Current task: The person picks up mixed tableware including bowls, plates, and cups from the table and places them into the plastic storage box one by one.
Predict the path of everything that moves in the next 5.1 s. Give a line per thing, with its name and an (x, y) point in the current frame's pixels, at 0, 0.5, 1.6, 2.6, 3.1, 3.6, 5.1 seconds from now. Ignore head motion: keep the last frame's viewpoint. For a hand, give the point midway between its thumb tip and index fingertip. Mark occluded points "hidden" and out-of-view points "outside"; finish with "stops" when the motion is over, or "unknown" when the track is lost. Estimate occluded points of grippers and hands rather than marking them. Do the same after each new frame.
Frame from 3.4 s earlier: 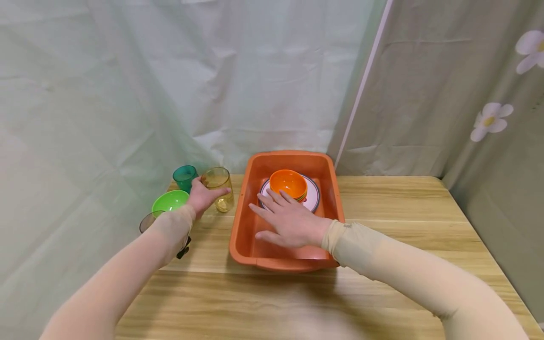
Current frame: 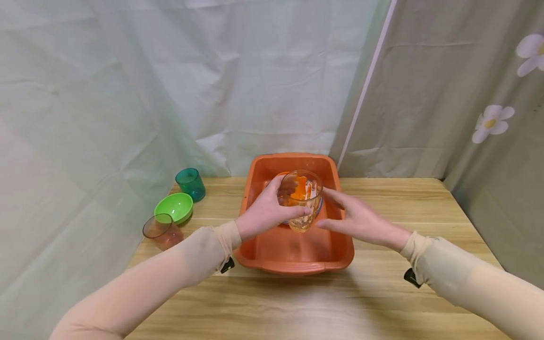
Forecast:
clear yellow cup: (301, 199) (305, 201) (299, 206) (270, 227) (261, 231) (257, 237) (259, 238)
left hand: (293, 193) (298, 195) (288, 199) (226, 232) (224, 239) (223, 241) (230, 211)
right hand: (308, 206) (299, 211) (289, 211) (258, 225) (250, 231) (251, 237) (314, 221)

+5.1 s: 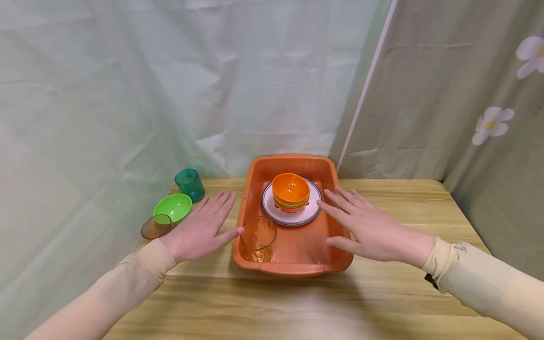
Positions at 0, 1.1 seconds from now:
left hand: (229, 212) (191, 210)
right hand: (314, 222) (284, 216)

